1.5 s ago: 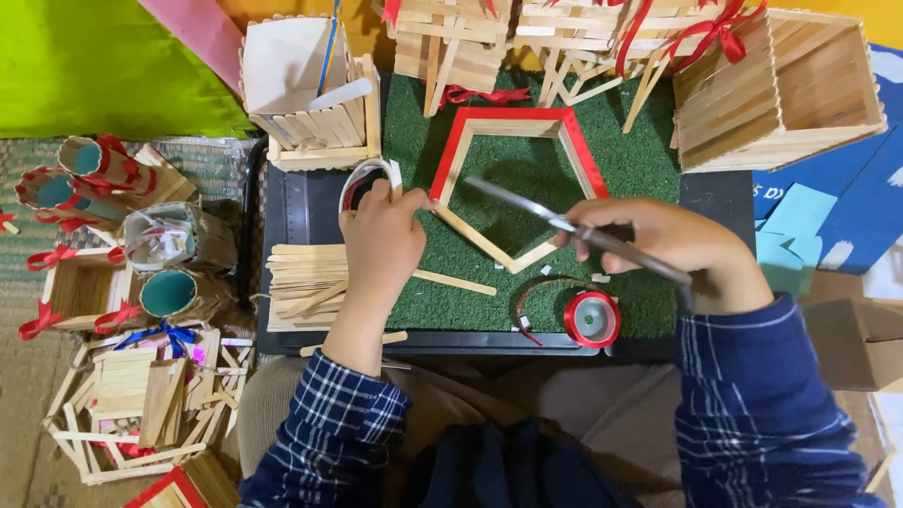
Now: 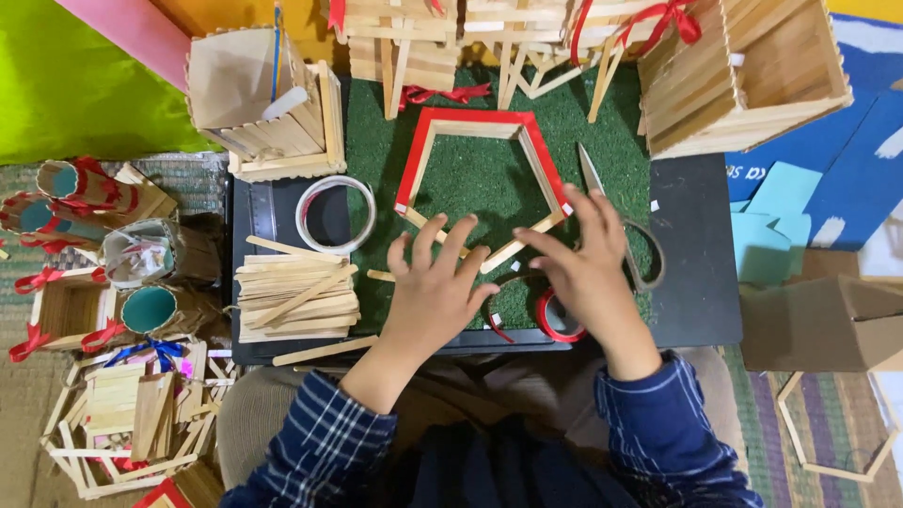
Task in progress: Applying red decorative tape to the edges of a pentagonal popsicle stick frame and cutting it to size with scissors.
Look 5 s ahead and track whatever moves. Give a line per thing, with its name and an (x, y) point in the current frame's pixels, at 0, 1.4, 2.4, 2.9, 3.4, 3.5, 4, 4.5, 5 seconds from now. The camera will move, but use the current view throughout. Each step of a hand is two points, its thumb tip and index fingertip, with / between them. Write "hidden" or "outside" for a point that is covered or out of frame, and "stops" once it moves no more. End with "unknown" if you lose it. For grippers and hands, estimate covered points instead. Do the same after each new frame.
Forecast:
pentagonal popsicle stick frame with red trim: (483, 183) (470, 202) (447, 194) (453, 202) (441, 207) stops
left hand: (495, 281)/(486, 256) (357, 204)/(420, 196) (489, 295)/(483, 263) (488, 293)/(479, 249) (476, 290)/(450, 232) (499, 311)/(459, 233) (495, 312)/(467, 251) (496, 316)/(467, 254) (496, 316)/(461, 249)
right hand: (533, 259)/(517, 231) (514, 270)/(509, 261) (516, 298)/(507, 292) (513, 294)/(508, 292) (512, 292)/(505, 290) (512, 292)/(505, 292) (510, 296)/(503, 296) stops

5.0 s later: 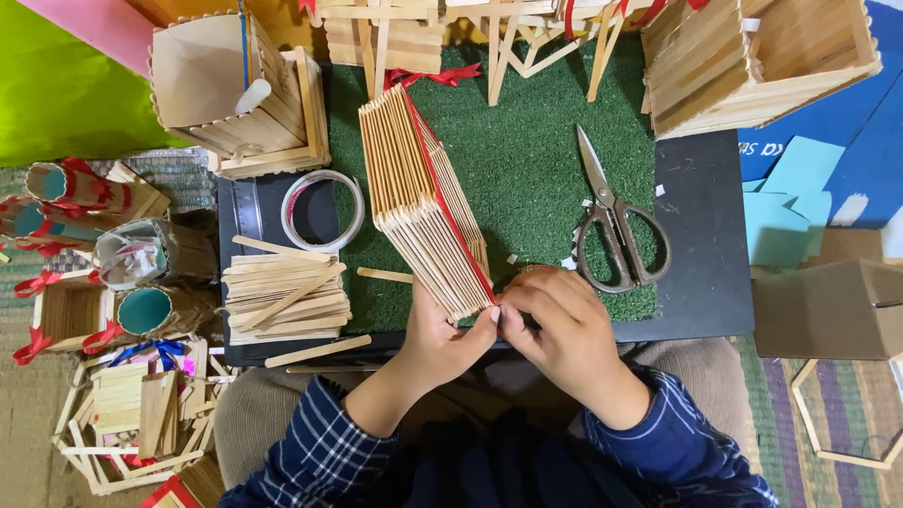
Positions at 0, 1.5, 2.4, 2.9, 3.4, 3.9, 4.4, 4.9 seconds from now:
pentagonal popsicle stick frame with red trim: (425, 202) (400, 208) (455, 215) (403, 287) (390, 333) (424, 351) (414, 349) (439, 358)
left hand: (492, 314)/(452, 246) (484, 320)/(468, 280) (497, 321)/(512, 273) (506, 316)/(518, 249) (501, 308)/(491, 243) (479, 333)/(498, 307) (510, 302)/(472, 316) (493, 311)/(474, 279)
right hand: (501, 299)/(499, 301) (507, 308)/(483, 287) (547, 259)/(543, 204) (517, 275)/(530, 216) (516, 284)/(509, 280) (516, 294)/(518, 281) (516, 282)/(512, 281) (516, 281)/(510, 280)

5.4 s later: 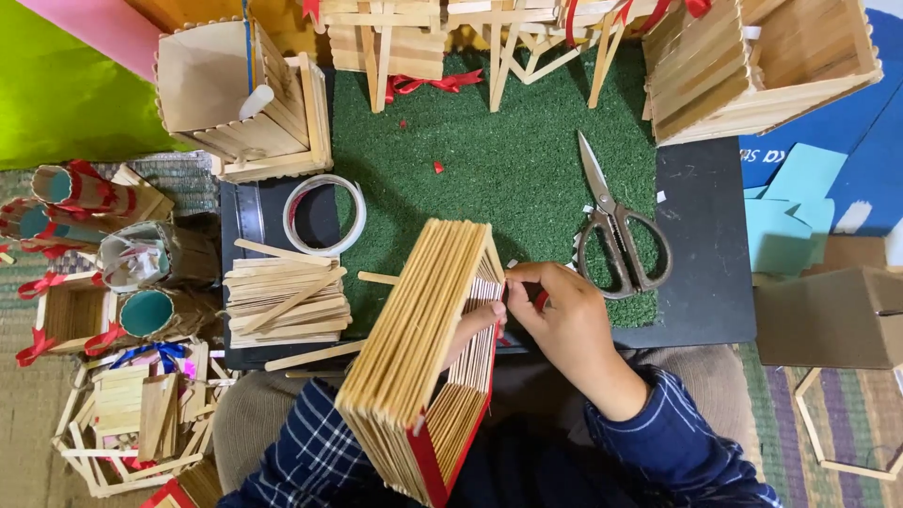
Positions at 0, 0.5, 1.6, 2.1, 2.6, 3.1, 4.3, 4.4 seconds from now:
pentagonal popsicle stick frame with red trim: (423, 356) (436, 367) (371, 293) (402, 282) (441, 299) (480, 301) (493, 270) (493, 270)
left hand: (489, 322)/(494, 304) (526, 287)/(529, 265) (482, 295)/(495, 237) (493, 317)/(523, 264) (512, 344)/(548, 321) (390, 245)/(421, 216) (392, 237)/(421, 210) (393, 236)/(422, 210)
right hand: (512, 289)/(516, 274) (514, 281)/(510, 277) (645, 218)/(646, 215) (660, 193)/(672, 190) (532, 297)/(512, 245) (557, 271)/(544, 224) (595, 240)/(598, 203) (589, 238)/(588, 211)

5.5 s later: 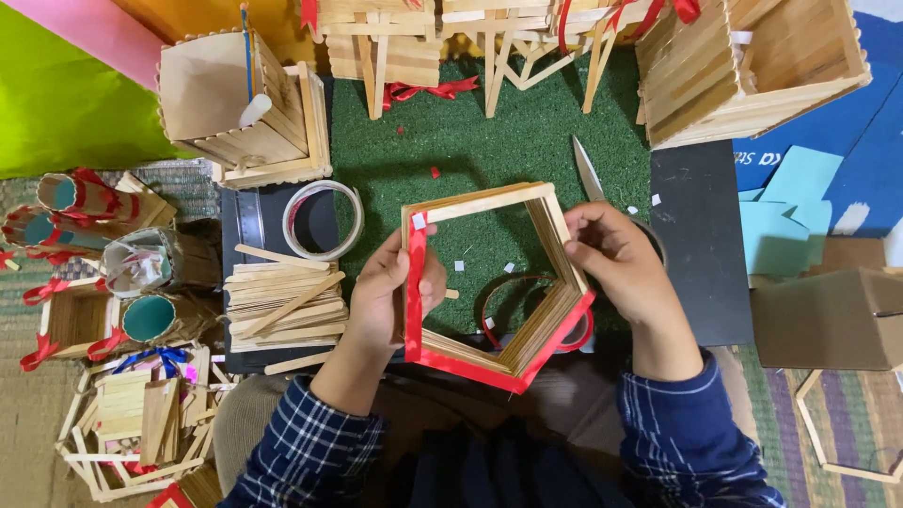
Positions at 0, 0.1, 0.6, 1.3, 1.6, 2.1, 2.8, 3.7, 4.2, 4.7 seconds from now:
pentagonal popsicle stick frame with red trim: (494, 285) (495, 285) (446, 237) (505, 250) (510, 250) (511, 253) (507, 250) (517, 251) (518, 254) (433, 211)
left hand: (409, 249)/(435, 226) (411, 253)/(436, 229) (410, 274)/(416, 223) (515, 317)/(515, 298) (518, 313)/(522, 293) (523, 316)/(532, 293) (520, 310)/(523, 289) (531, 338)/(522, 301) (524, 334)/(517, 299) (335, 206)/(356, 186)
right hand: (565, 251)/(562, 221) (562, 246)/(561, 226) (604, 249)/(580, 253) (538, 295)/(532, 288) (543, 293)/(539, 286) (547, 292)/(545, 287) (551, 282)/(544, 280) (541, 307)/(559, 302) (565, 296)/(585, 299) (640, 189)/(645, 198)

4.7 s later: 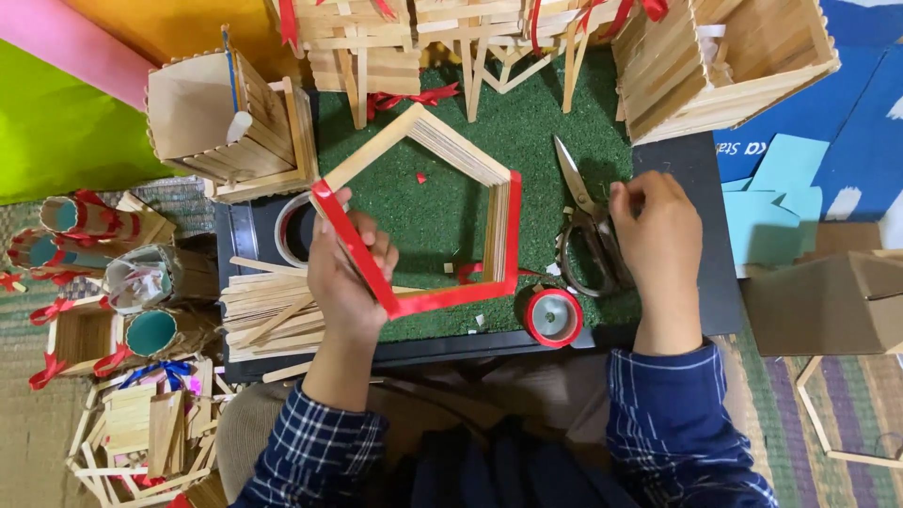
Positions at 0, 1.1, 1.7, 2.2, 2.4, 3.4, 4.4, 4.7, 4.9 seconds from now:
pentagonal popsicle stick frame with red trim: (419, 219) (454, 269) (451, 266) (451, 243) (453, 241) (444, 227) (456, 208) stops
red decorative tape roll: (553, 316) (557, 322) (561, 324) (557, 323) (561, 324) (533, 324) (550, 299) (550, 306) (548, 309)
left hand: (323, 217)/(344, 198) (382, 208)/(399, 211) (401, 287)/(331, 232) (374, 238)/(324, 199) (411, 267)/(349, 216) (415, 268)/(350, 222) (415, 287)/(429, 280) (410, 283)/(423, 272) (407, 280)/(414, 268)
right hand: (623, 191)/(628, 199) (586, 207)/(571, 184) (579, 208)/(577, 172) (592, 235)/(584, 189) (579, 218)/(570, 182) (509, 289)/(492, 277) (457, 281)/(449, 275) (449, 277)/(443, 270) (447, 277)/(443, 268)

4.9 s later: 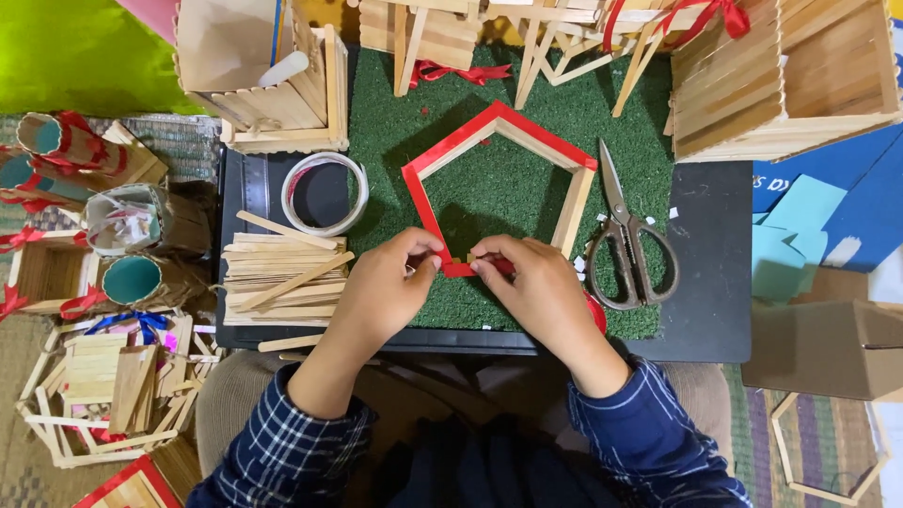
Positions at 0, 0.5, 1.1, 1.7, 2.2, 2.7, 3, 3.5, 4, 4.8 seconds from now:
red decorative tape roll: (594, 313) (591, 310) (588, 308) (561, 325) (564, 321) (562, 323) (571, 317) stops
left hand: (437, 263)/(444, 251) (432, 268)/(431, 247) (442, 266)/(434, 249) (451, 271)/(435, 247) (453, 272)/(440, 253) (464, 279)/(494, 263) (487, 275)/(505, 271) (492, 280)/(505, 274) (440, 267)/(462, 255) (425, 288)/(451, 276)
right hand: (480, 265)/(477, 255) (477, 267)/(475, 248) (477, 264)/(475, 245) (512, 268)/(507, 254) (535, 268)/(530, 255) (532, 271)/(528, 257) (558, 264)/(555, 247) (584, 269)/(588, 251) (571, 260)/(586, 216) (534, 310)/(553, 271)

